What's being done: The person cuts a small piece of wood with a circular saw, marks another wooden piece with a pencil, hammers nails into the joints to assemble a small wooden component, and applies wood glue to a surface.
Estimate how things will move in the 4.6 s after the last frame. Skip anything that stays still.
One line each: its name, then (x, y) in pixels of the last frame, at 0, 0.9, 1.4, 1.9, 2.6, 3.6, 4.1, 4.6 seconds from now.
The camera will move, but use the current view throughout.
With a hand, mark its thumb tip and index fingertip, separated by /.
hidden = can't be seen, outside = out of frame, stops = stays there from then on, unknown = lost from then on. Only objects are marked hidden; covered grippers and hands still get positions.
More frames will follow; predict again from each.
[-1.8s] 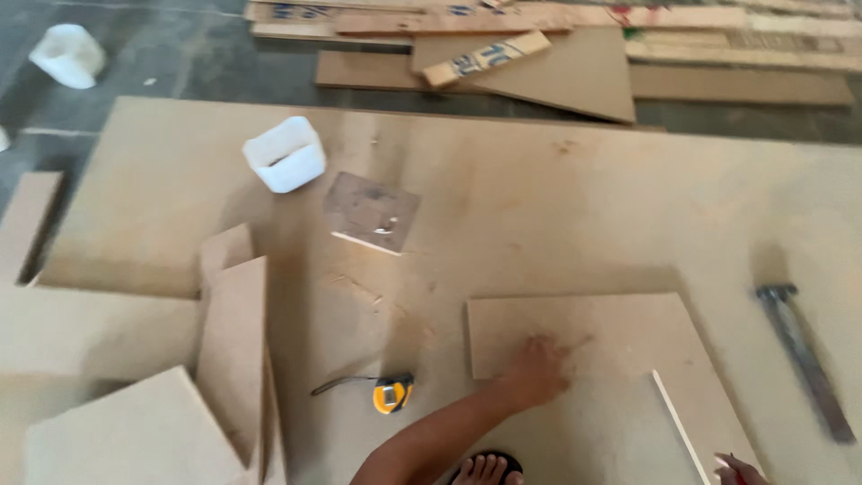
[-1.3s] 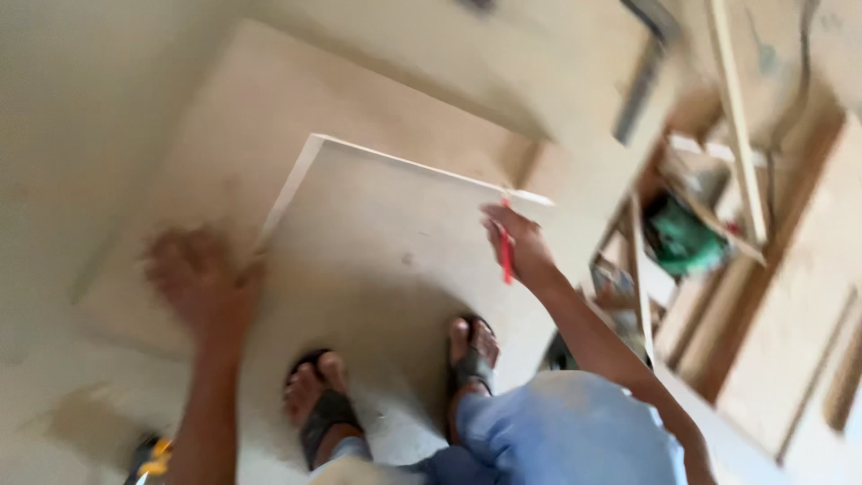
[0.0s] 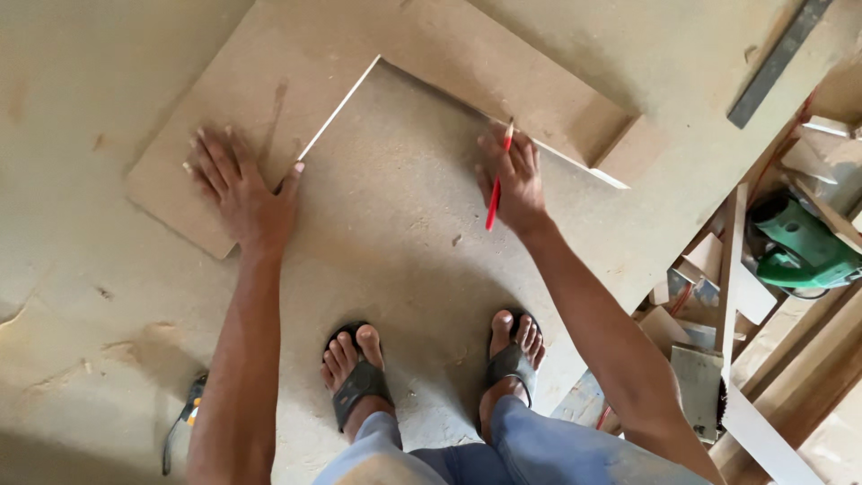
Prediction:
L-shaped wooden board: (353, 27) (385, 17) (339, 12) outside outside stops
small wooden block: (630, 151) (630, 151) (643, 100) (621, 16) (534, 60) (378, 160) (418, 161) (418, 161)
red pencil: (500, 175) (585, 123) (650, 106) (650, 24) (553, 66) (545, 227) stops
left hand: (303, 166)/(229, 128) (319, 119)/(257, 80) (287, 129)/(242, 91) (286, 39)/outside (305, 84)/(283, 29) (394, 200)/(384, 162) (435, 212)/(410, 173) (340, 206)/(305, 179)
right hand: (482, 163)/(486, 138) (539, 128)/(561, 86) (602, 148)/(645, 73) (610, 74)/outside (513, 94)/(567, 22) (571, 13)/outside unknown

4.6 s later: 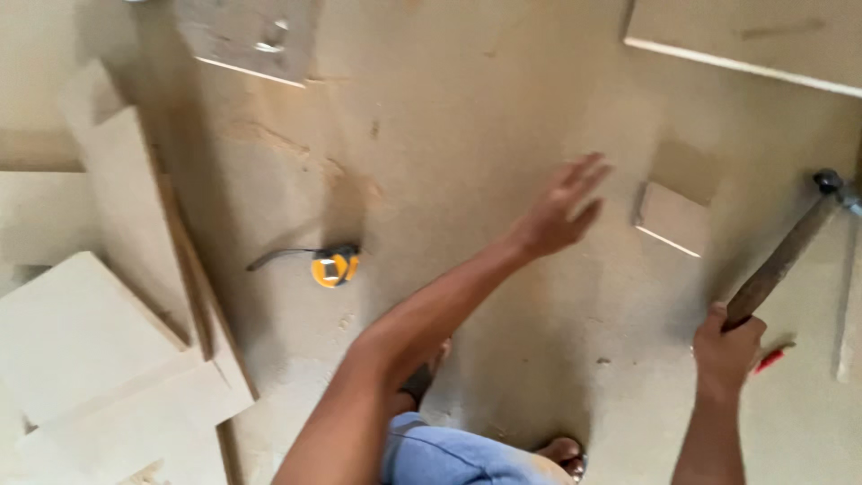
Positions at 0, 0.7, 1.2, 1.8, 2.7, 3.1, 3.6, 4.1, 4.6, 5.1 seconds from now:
ball-peen hammer: (781, 259) (759, 290) (763, 254) (711, 240) (714, 217) (728, 211) (739, 202) (746, 201) (740, 204) (728, 205)
white plastic nail container: (88, 10) (88, 10) (91, 20) (268, 60) (296, 73) stops
small bunch of nails: hidden hidden hidden hidden hidden (253, 49) (454, 90) (455, 115) stops
left hand: (596, 203)/(601, 161) (255, 11)/(250, 11) (117, 61)/(118, 60) (276, 66)/(273, 62) (292, 94)/(294, 96) (248, 62)/(254, 59) (425, 89)/(426, 84) (409, 88)/(410, 84) (420, 101)/(425, 95) (440, 95)/(437, 94)
right hand: (715, 306)/(740, 318) (734, 321)/(783, 323) (727, 281)/(766, 281) (675, 260)/(718, 259) (673, 247)/(714, 244) (685, 242)/(726, 241) (698, 241)/(738, 233) (706, 241)/(748, 226) (702, 241)/(742, 227) (696, 236)/(734, 225)

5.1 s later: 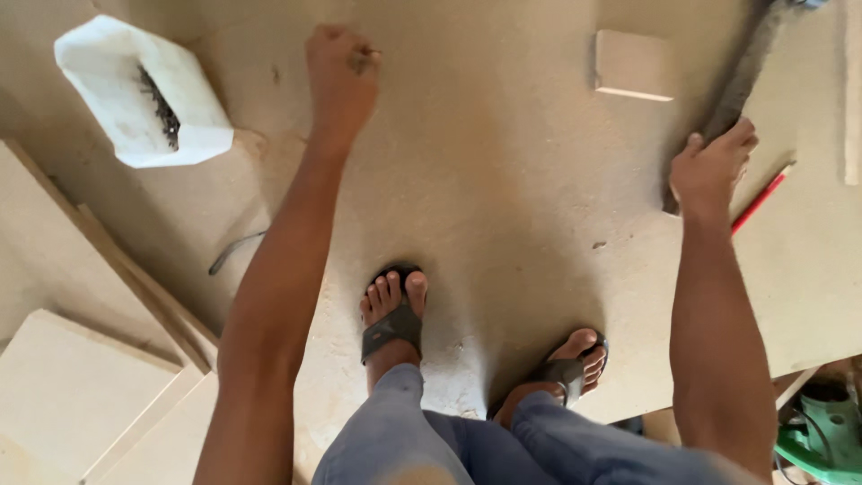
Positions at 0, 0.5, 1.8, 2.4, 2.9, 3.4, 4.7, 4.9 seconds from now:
ball-peen hammer: (734, 97) (702, 193) (634, 179) (628, 154) (650, 154) (615, 151) (685, 176) (683, 175)
single metal nail: (373, 54) (494, 86) (600, 90) (604, 83) (600, 89) hidden (614, 87) (614, 87)
left hand: (376, 53)/(372, 53) (466, 93)/(472, 97) (571, 105)/(571, 96) (576, 102)/(577, 92) (571, 106)/(573, 90) (560, 145)/(572, 110) (524, 136)/(526, 115) (395, 124)/(392, 106)
right hand: (701, 142)/(743, 119) (671, 195)/(676, 200) (618, 220)/(633, 215) (619, 209)/(643, 195) (634, 206)/(653, 198) (608, 191)/(628, 182) (660, 186)/(655, 195) (662, 184)/(656, 193)

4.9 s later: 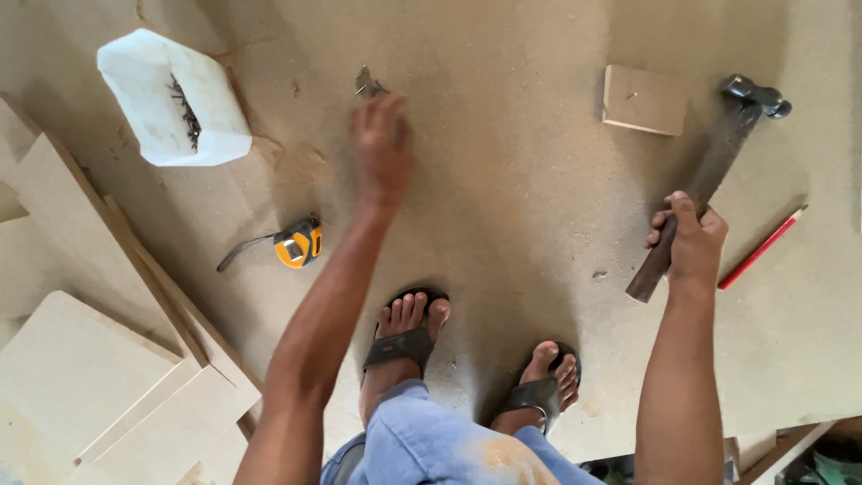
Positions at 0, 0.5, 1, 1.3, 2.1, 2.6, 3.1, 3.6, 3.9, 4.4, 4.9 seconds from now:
ball-peen hammer: (702, 185) (699, 186) (701, 185) (706, 187) (711, 182) (684, 194) (674, 189) (671, 191) (665, 190) (699, 178) (706, 178)
single metal nail: hidden hidden hidden (339, 73) (443, 76) (526, 79) (617, 96) stops
left hand: (407, 120)/(405, 101) (368, 85)/(357, 84) (365, 76)/(362, 66) (337, 80)/(332, 73) (360, 65)/(360, 59) (523, 94)/(530, 89) (627, 97)/(627, 94) (625, 98)/(625, 93) (626, 97)/(628, 90) (625, 101)/(624, 92) (622, 105)/(623, 81)
right hand: (679, 193)/(672, 202) (675, 193)/(671, 203) (681, 191)/(675, 200) (683, 193)/(675, 203) (686, 189)/(679, 199) (663, 200)/(657, 210) (647, 195)/(641, 211) (651, 202)/(636, 206) (651, 201)/(636, 198) (676, 222)/(699, 213) (676, 227)/(707, 216)

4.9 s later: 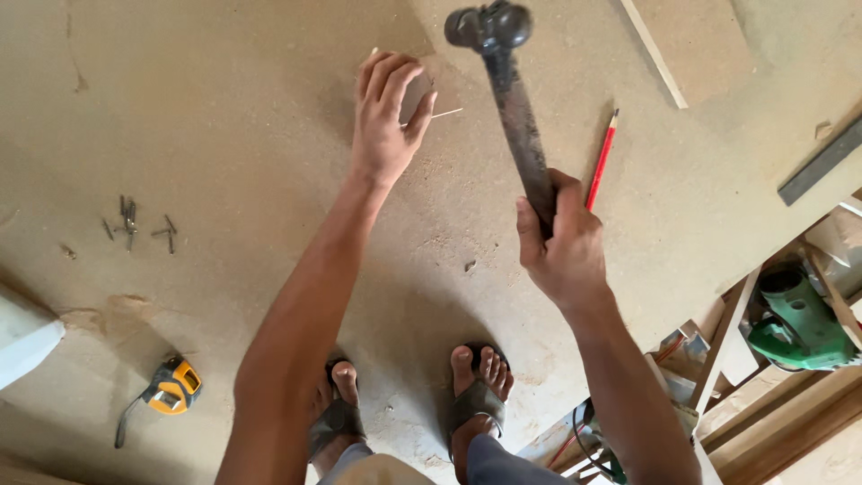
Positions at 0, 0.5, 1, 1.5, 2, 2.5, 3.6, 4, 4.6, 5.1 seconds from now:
small wooden block: (424, 92) (424, 92) (424, 92) (424, 92) (424, 92) (406, 93) (413, 99) (414, 87) (425, 97) (419, 100)
ball-peen hammer: (524, 141) (481, 159) (476, 159) (466, 160) (469, 144) (487, 161) (527, 185) (485, 156) (543, 179) (464, 161)
left hand: (435, 92)/(421, 72) (425, 164)/(417, 118) (420, 160)/(417, 117) (413, 163)/(413, 120) (409, 157)/(410, 113) (405, 133)/(371, 56) (413, 137)/(386, 67) (412, 128)/(387, 55) (415, 137)/(383, 66) (415, 136)/(387, 65)
right hand: (521, 200)/(545, 176) (493, 192)/(510, 178) (488, 188)/(507, 177) (481, 192)/(497, 179) (478, 182)/(496, 169) (487, 189)/(501, 174) (513, 216)/(528, 205) (487, 194)/(501, 178) (518, 211)/(527, 199) (475, 194)/(488, 179)

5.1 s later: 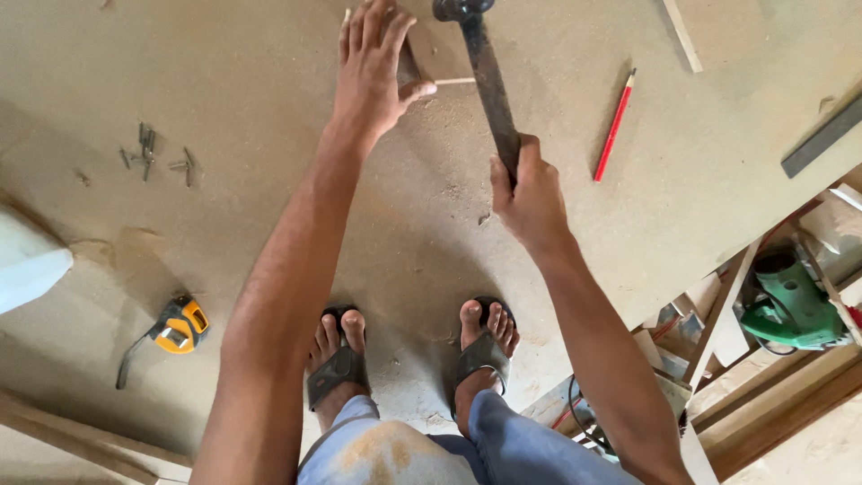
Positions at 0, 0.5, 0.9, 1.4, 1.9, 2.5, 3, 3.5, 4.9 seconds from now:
small wooden block: (444, 51) (440, 56) (440, 57) (482, 79) (492, 110) (461, 128) (370, 120) (367, 147) (367, 147)
ball-peen hammer: (497, 115) (497, 119) (547, 126) (518, 147) stops
yellow glue container: hidden hidden hidden hidden hidden hidden hidden outside (234, 49)
left hand: (432, 95)/(409, 13) (423, 94)/(400, 21) (429, 98)/(390, 29) (406, 76)/(441, 86) (415, 102)/(456, 124) (402, 125)/(450, 140) (401, 137)/(367, 100) (32, 85)/(25, 57) (210, 78)/(220, 60)
right hand: (495, 158)/(510, 143) (493, 162)/(509, 151) (529, 157)/(549, 146) (535, 143)/(568, 108) (446, 164)/(582, 61) (464, 154)/(560, 70) (527, 106)/(560, 72) (510, 122)/(526, 91) (234, 112)/outside

